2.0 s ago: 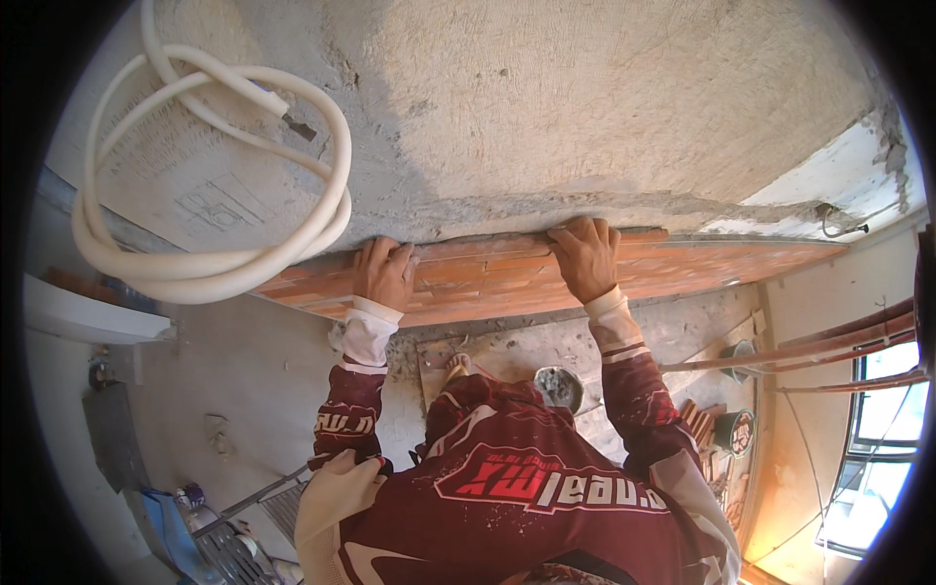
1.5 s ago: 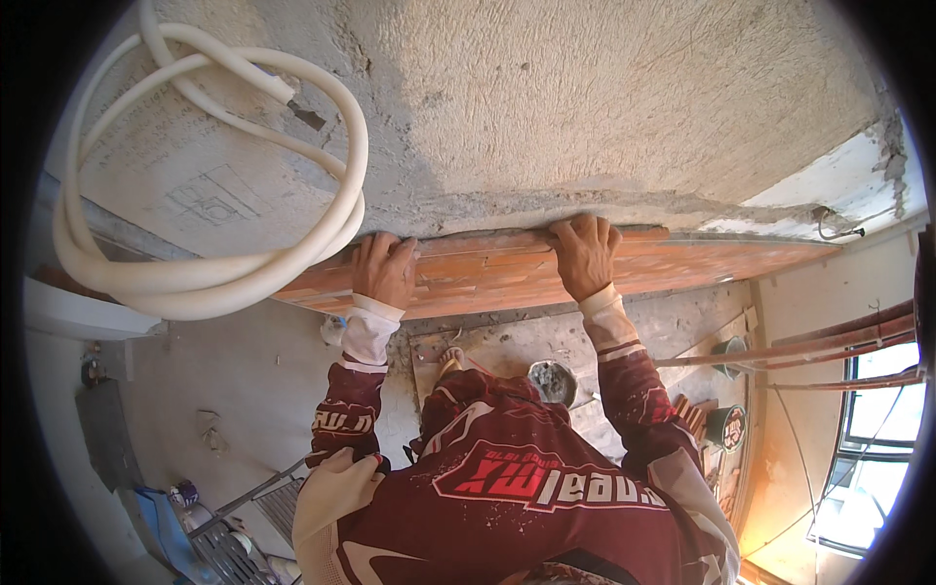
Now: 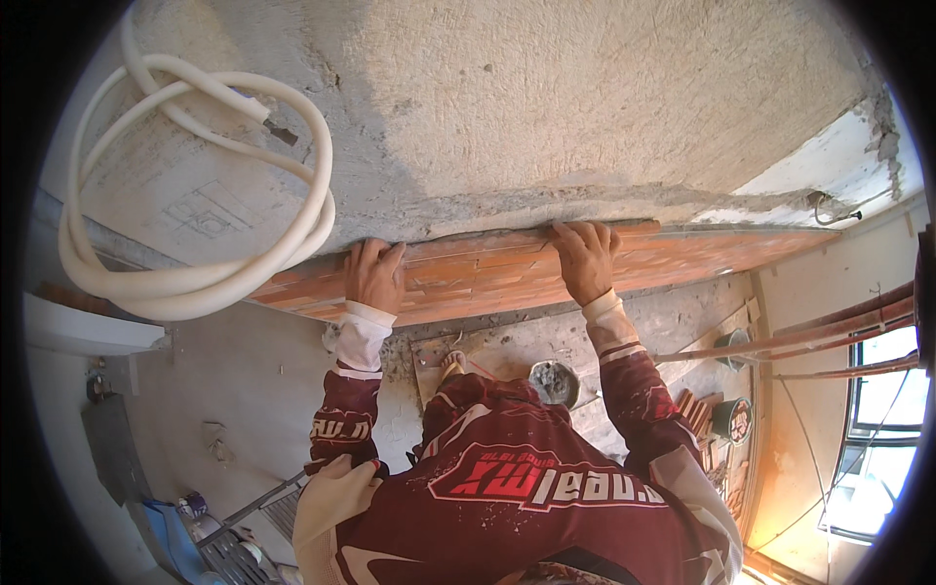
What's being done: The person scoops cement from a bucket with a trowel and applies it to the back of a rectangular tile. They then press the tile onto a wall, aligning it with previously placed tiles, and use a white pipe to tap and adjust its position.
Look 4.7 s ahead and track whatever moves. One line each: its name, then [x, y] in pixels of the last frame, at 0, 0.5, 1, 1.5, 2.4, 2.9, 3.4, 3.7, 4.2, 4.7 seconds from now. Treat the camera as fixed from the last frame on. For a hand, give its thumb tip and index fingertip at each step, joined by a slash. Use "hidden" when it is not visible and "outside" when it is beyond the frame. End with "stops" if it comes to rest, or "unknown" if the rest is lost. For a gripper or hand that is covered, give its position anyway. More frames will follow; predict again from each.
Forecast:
left hand: [399, 262]/[402, 247] [393, 262]/[400, 248] [394, 261]/[398, 246] [393, 266]/[396, 246] [390, 264]/[395, 248] [392, 264]/[397, 247] [393, 261]/[397, 245] [391, 266]/[393, 248] [390, 283]/[381, 266] [398, 269]/[394, 247]
right hand: [559, 241]/[557, 230] [555, 239]/[559, 230] [559, 239]/[559, 231] [599, 274]/[609, 259] [609, 245]/[644, 237] [607, 246]/[645, 238] [606, 246]/[643, 237] [598, 259]/[638, 248] [547, 384]/[556, 380] [553, 400]/[560, 395]

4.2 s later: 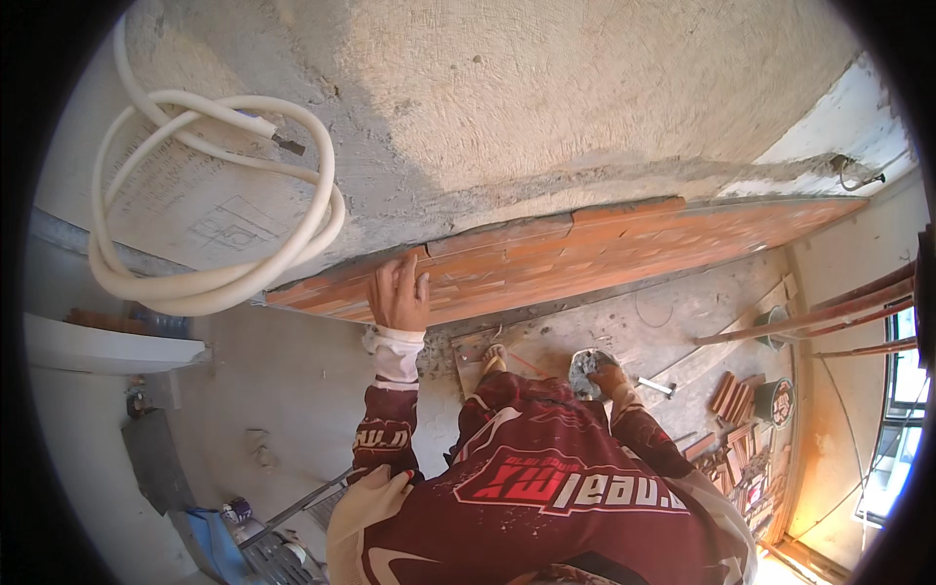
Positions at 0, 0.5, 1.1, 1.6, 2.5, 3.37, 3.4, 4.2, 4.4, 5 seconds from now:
left hand: [426, 277]/[416, 261] [434, 263]/[428, 241] [445, 261]/[436, 241] [562, 239]/[569, 219] [560, 226]/[562, 210] [521, 356]/[516, 345] [523, 352]/[517, 340] [574, 376]/[565, 370] [553, 350]/[542, 345] [665, 410]/[659, 405]
right hand: [589, 374]/[599, 369] [596, 389]/[603, 384] [604, 393]/[611, 388] [592, 327]/[596, 325] [580, 231]/[578, 244] [561, 475]/[557, 478] [559, 474]/[555, 477] [590, 501]/[592, 508] [591, 498]/[588, 506] [704, 423]/[702, 426]

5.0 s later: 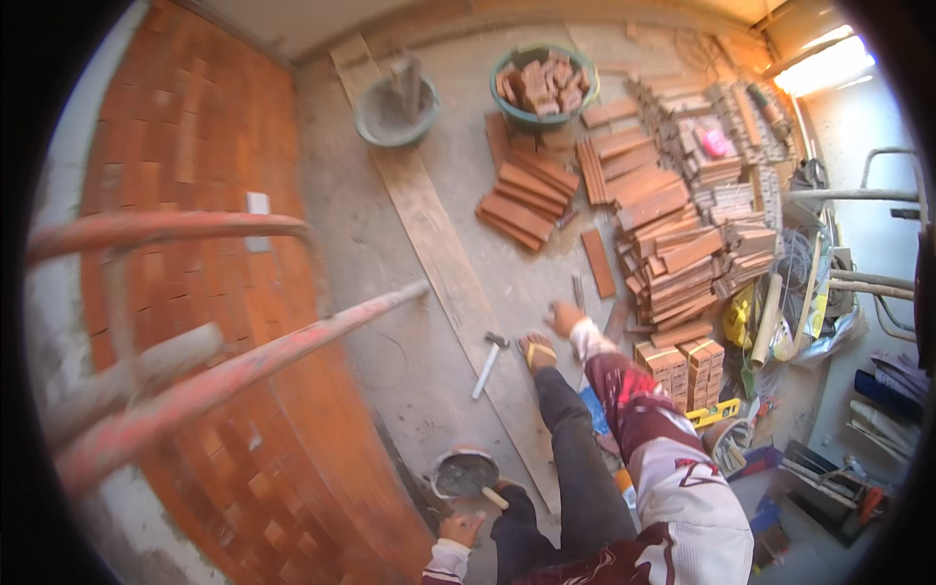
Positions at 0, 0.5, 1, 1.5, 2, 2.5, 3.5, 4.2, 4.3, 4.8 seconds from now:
long rectangular terracotta tile: [516, 218] [506, 218] [489, 366] outside outside outside [264, 581] stops
left hand: [479, 518]/[473, 523] [508, 500]/[508, 502] [517, 518]/[516, 516] outside outside outside outside stops
right hand: [543, 318]/[551, 306] [533, 245]/[541, 219] [515, 384]/[503, 386] outside outside outside/[309, 579] [240, 557]/[223, 539] [236, 562]/[219, 547] [235, 565]/[219, 550] [235, 561]/[225, 552]

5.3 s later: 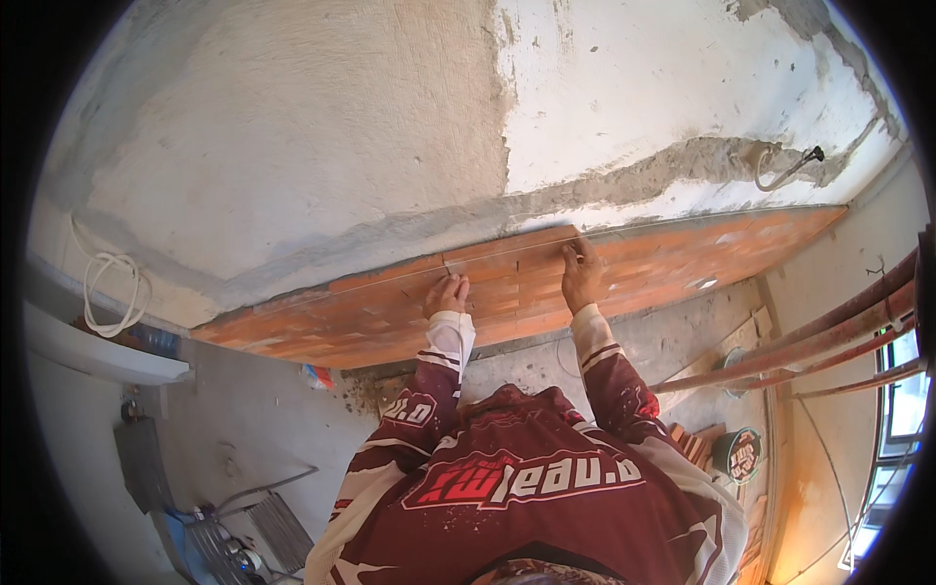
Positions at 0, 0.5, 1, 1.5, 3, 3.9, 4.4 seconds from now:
long rectangular terracotta tile: [510, 252] [509, 250] [510, 249] [511, 249] [534, 258] [523, 312] [529, 288]
left hand: [451, 278]/[449, 276] [452, 275]/[450, 274] [451, 274]/[451, 273] [449, 274]/[452, 271] [462, 282]/[461, 281] [517, 318]/[516, 307] [520, 294]/[519, 290]
right hand: [566, 246]/[570, 236] [566, 247]/[570, 239] [564, 248]/[573, 238] [562, 249]/[572, 239] [595, 254]/[590, 247] [573, 348]/[555, 341] [580, 302]/[580, 294]

